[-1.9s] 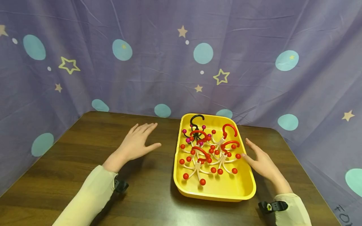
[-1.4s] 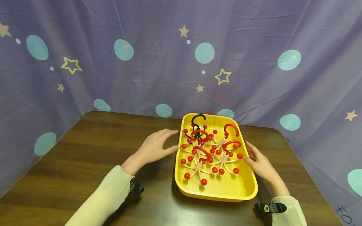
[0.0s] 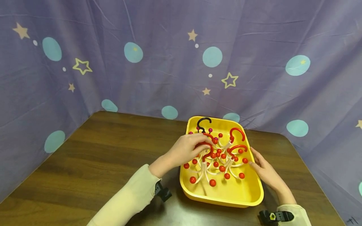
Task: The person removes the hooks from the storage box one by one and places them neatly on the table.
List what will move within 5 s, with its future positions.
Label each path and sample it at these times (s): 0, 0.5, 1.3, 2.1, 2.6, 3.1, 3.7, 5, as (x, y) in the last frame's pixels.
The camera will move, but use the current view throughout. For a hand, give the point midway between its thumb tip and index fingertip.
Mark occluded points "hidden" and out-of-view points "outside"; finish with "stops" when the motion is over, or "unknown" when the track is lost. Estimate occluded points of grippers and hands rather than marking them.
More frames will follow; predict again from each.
red and white multi-prong hook: (204, 165) (186, 147) (171, 128) stops
left hand: (207, 146) (191, 127) (172, 110) (173, 114) (174, 116) (175, 114) (191, 123) (203, 135)

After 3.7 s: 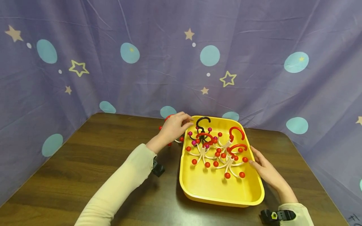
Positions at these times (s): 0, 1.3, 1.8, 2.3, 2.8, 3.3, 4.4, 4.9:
red and white multi-prong hook: (203, 150) (203, 150) (203, 147) (196, 140) (180, 135) (166, 133) (148, 126) (151, 125)
left hand: (190, 123) (202, 135) (201, 129) (193, 120) (177, 116) (162, 114) (140, 107) (144, 107)

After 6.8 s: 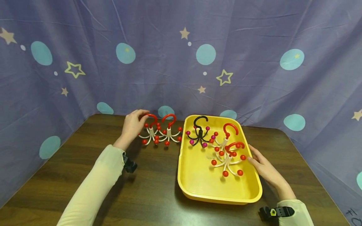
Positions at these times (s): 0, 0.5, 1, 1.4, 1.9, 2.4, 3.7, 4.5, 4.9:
left hand: (145, 113) (149, 111) (163, 110) (179, 111) (194, 116) (199, 117) (199, 117) (198, 110) (197, 109)

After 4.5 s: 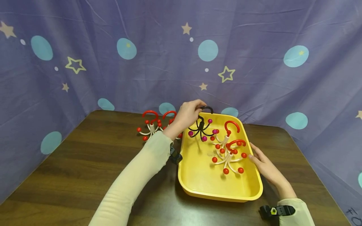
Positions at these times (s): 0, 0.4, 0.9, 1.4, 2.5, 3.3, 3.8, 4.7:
black hook with magenta balls: (201, 125) (199, 125) (192, 125) (180, 127) (162, 137) (164, 142) stops
left hand: (200, 108) (198, 106) (191, 106) (177, 107) (159, 118) (159, 125) stops

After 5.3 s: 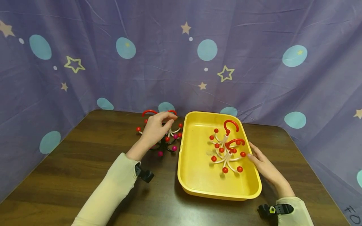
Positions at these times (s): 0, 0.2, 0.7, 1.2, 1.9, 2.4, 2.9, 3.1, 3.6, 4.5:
red and white multi-prong hook: (227, 156) (227, 156) (227, 156) (227, 156) (227, 156) (225, 155) (224, 150) (220, 148) (212, 142) (187, 137)
left hand: (172, 119) (184, 122) (208, 123) (226, 135) (231, 141) (229, 139) (224, 133) (220, 130) (208, 124) (182, 117)

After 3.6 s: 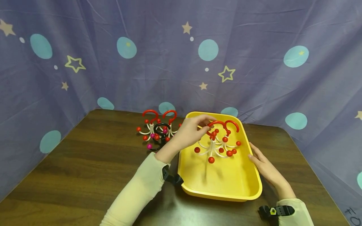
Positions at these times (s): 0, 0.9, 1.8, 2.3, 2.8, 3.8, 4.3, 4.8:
red and white multi-prong hook: (213, 143) (187, 137) (160, 141) (148, 138) (142, 134) (136, 133) (132, 132) (136, 136)
left hand: (209, 124) (183, 118) (155, 121) (139, 119) (133, 117) (123, 115) (118, 115) (125, 120)

